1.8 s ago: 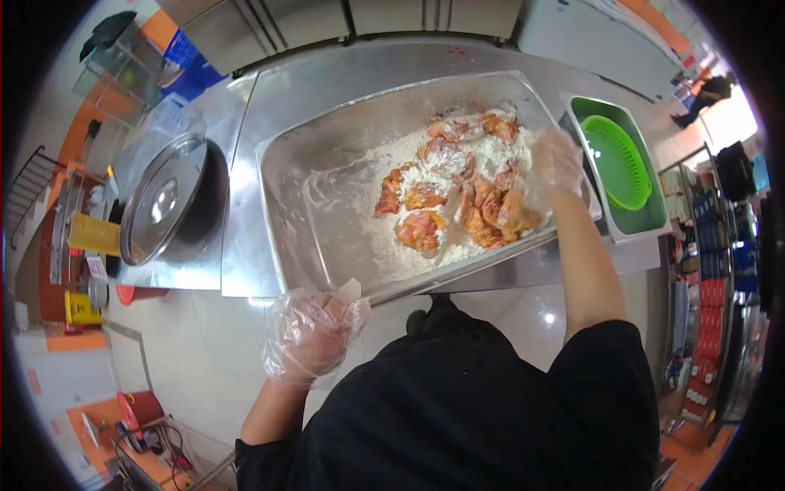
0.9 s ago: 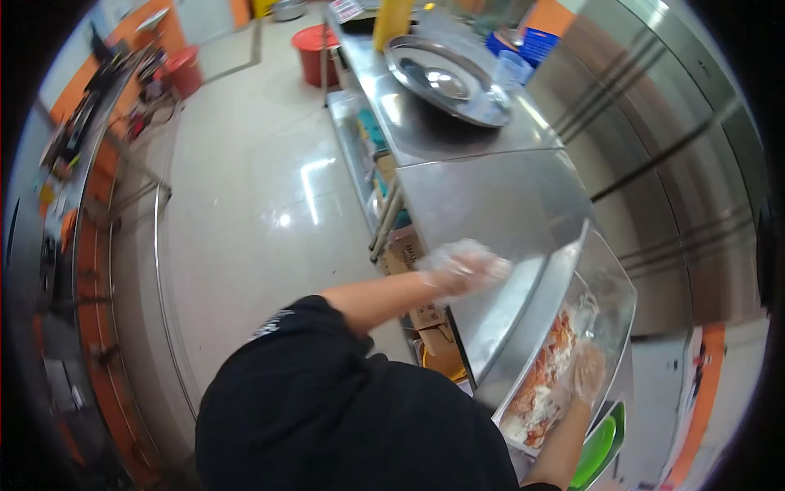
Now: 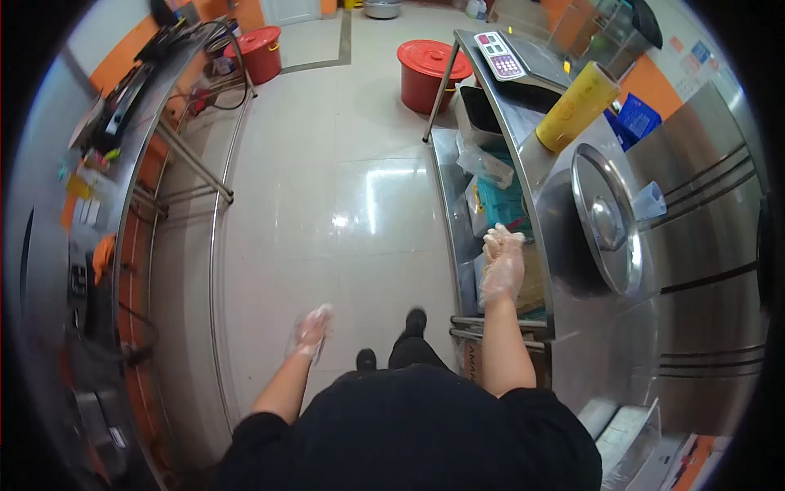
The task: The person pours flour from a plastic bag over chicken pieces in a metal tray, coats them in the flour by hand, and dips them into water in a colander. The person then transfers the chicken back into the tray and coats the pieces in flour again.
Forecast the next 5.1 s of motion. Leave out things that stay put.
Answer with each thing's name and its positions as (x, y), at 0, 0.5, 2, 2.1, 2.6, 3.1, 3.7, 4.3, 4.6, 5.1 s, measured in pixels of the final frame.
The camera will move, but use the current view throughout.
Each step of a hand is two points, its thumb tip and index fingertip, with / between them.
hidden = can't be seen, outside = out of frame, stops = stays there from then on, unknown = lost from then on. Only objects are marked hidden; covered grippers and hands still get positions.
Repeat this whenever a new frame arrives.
clear plastic flour bag: (483, 162) (485, 164) (519, 258) (536, 322) outside outside outside outside outside outside
left hand: (323, 316)/(323, 314) (263, 269)/(270, 279) (536, 217)/(552, 206) (575, 310)/(583, 297) unknown
right hand: (516, 233)/(499, 228) (452, 152)/(470, 145) (572, 250)/(590, 233) (593, 371)/(609, 354) outside outside unknown

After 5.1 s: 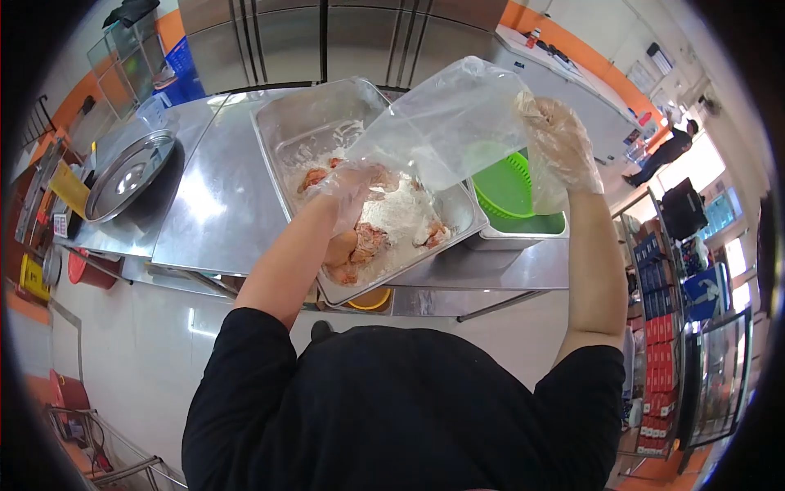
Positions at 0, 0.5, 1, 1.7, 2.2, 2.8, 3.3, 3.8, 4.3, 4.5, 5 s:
large metal tray: (362, 196) (362, 196) (362, 196) (362, 196) (362, 196) (341, 182) (339, 172) stops
clear plastic flour bag: (444, 125) (429, 122) (434, 119) (384, 64) (235, 80) (189, 169) stops
pile of chicken pieces: (368, 231) (368, 231) (368, 231) (368, 231) (368, 231) (368, 231) (368, 231) (368, 231) (334, 200) (331, 196) (334, 166)
left hand: (378, 155)/(385, 162) (370, 155)/(379, 161) (365, 156)/(378, 159) (330, 137)/(347, 135) (171, 133)/(174, 144) (154, 218)/(152, 211) (296, 192)/(301, 196) (377, 210)/(381, 212) (316, 201)/(296, 191) (329, 188)/(314, 192) (307, 193)/(317, 173)
right hand: (530, 110)/(533, 102) (510, 111)/(514, 104) (510, 100)/(514, 97) (480, 158)/(501, 135) (384, 225)/(415, 188) (360, 241)/(369, 230) (343, 129)/(366, 113) (318, 142)/(347, 85) (362, 207)/(377, 175) (336, 191)/(368, 174) (335, 162)/(338, 153)

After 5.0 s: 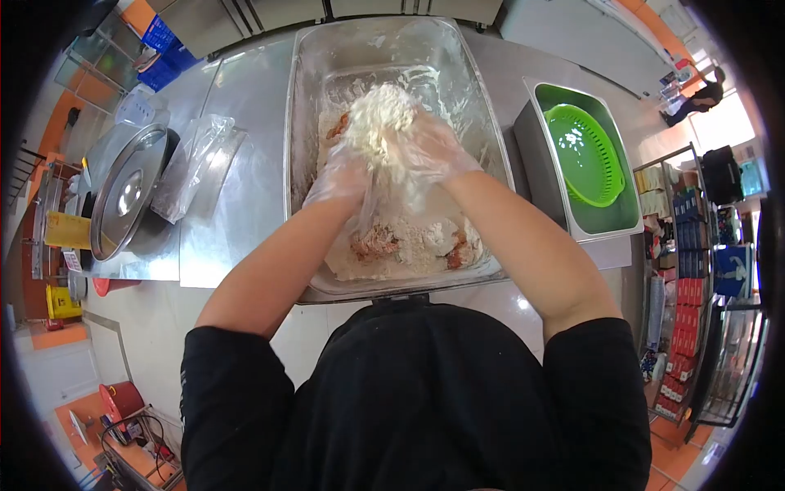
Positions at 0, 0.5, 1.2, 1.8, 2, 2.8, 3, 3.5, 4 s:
pile of chicken pieces: (383, 141) (390, 158) (383, 141) (395, 141) (394, 145) (390, 155) (387, 157) (390, 166) (388, 154)
left hand: (357, 186)/(365, 156) (390, 201)/(382, 194) (345, 118)/(375, 126) (370, 115)/(371, 104) (366, 126)/(363, 122) (378, 149)/(364, 141) (354, 163)/(355, 144) (400, 218)/(401, 211) (367, 158)/(363, 141)
right hand: (393, 148)/(392, 131) (400, 221)/(395, 210) (420, 130)/(419, 116) (385, 191)/(373, 184) (377, 224)/(370, 218) (398, 152)/(414, 135) (417, 168)/(414, 148) (407, 240)/(408, 230) (406, 191)/(393, 171)

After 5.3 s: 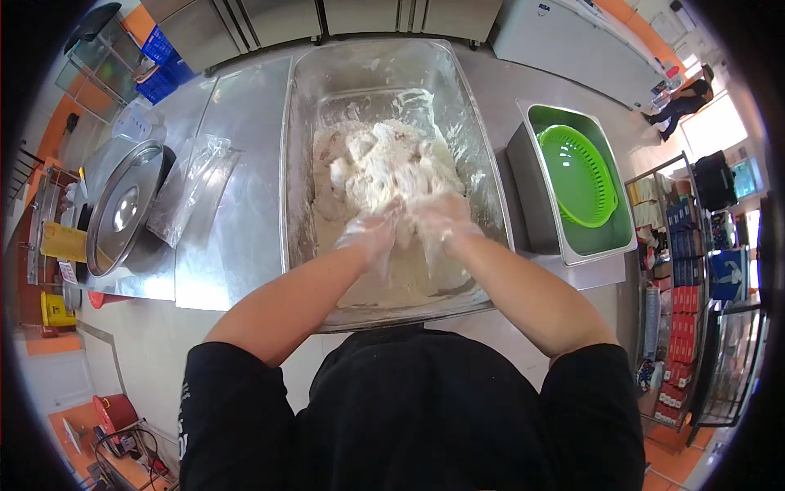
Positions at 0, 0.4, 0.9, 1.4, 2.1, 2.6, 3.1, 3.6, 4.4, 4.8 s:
pile of chicken pieces: (390, 172) (388, 159) (383, 162) (383, 174) (393, 186) (395, 166) (385, 169) (386, 176) (390, 153) (389, 173)
left hand: (395, 213)/(390, 231) (359, 161)/(344, 164) (381, 154)/(368, 159) (394, 194)/(383, 188) (376, 196)/(363, 166) (403, 220)/(394, 194) (354, 184)/(361, 164) (380, 257)/(372, 244) (370, 191)/(356, 186) (393, 267)/(382, 259)
right hand: (418, 212)/(419, 212) (438, 154)/(441, 152) (386, 176)/(391, 163) (413, 131)/(415, 120) (423, 201)/(411, 192) (405, 205)/(400, 199) (401, 166)/(392, 138) (433, 250)/(437, 242) (427, 180)/(432, 164) (404, 289)/(405, 280)

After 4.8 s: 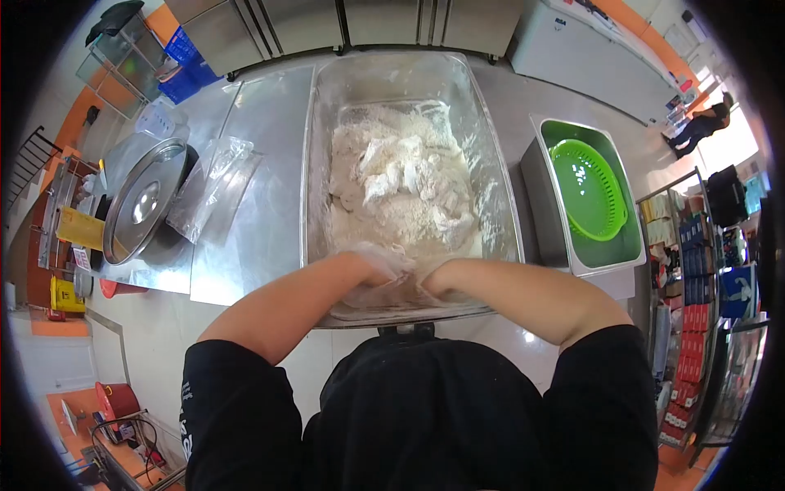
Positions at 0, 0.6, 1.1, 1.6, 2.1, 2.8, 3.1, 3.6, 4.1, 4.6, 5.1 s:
pile of chicken pieces: (405, 182) (400, 165) (395, 168) (403, 164) (399, 154) (404, 171) (396, 162) (404, 176) (400, 188) (398, 163) (405, 156)
left hand: (405, 271)/(395, 264) (375, 185)/(380, 171) (433, 237)/(443, 225) (374, 167)/(389, 170) (380, 168)/(369, 165) (393, 194)/(380, 209) (401, 182)/(407, 194) (379, 208)/(370, 194) (404, 294)/(394, 286) (399, 198)/(409, 217) (372, 171)/(366, 172)
right hand: (415, 295)/(416, 286) (416, 157)/(423, 137) (413, 163)/(411, 128) (435, 181)/(438, 175) (419, 159)/(425, 143) (440, 200)/(434, 200) (405, 209)/(406, 207) (456, 207)/(455, 195) (410, 296)/(408, 290) (417, 193)/(421, 198) (431, 174)/(427, 169)

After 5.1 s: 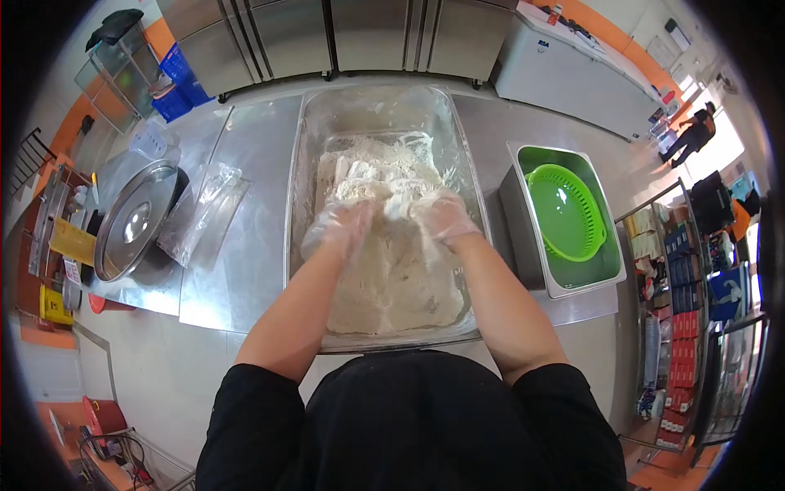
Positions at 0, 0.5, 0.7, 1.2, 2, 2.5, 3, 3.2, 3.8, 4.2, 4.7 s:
pile of chicken pieces: (386, 188) (380, 190) (378, 189) (389, 192) (391, 207) (385, 247) (393, 251) (402, 240) (394, 261) (403, 256) (392, 259)
left hand: (355, 202)/(349, 202) (361, 186)/(370, 189) (358, 183)/(374, 186) (349, 172)/(347, 179) (362, 210)/(353, 209) (354, 256)/(356, 253) (333, 250)/(338, 245) (341, 255)/(347, 251) (339, 259)/(343, 255) (344, 258)/(347, 255) (352, 258)/(359, 253)
right hand: (411, 206)/(407, 201) (397, 181)/(401, 180) (386, 186)/(386, 184) (423, 171)/(424, 168) (422, 209)/(409, 205) (337, 161)/(333, 155) (373, 201)/(376, 193) (401, 172)/(399, 171) (366, 233)/(364, 225) (411, 217)/(402, 205) (327, 139)/(321, 138)

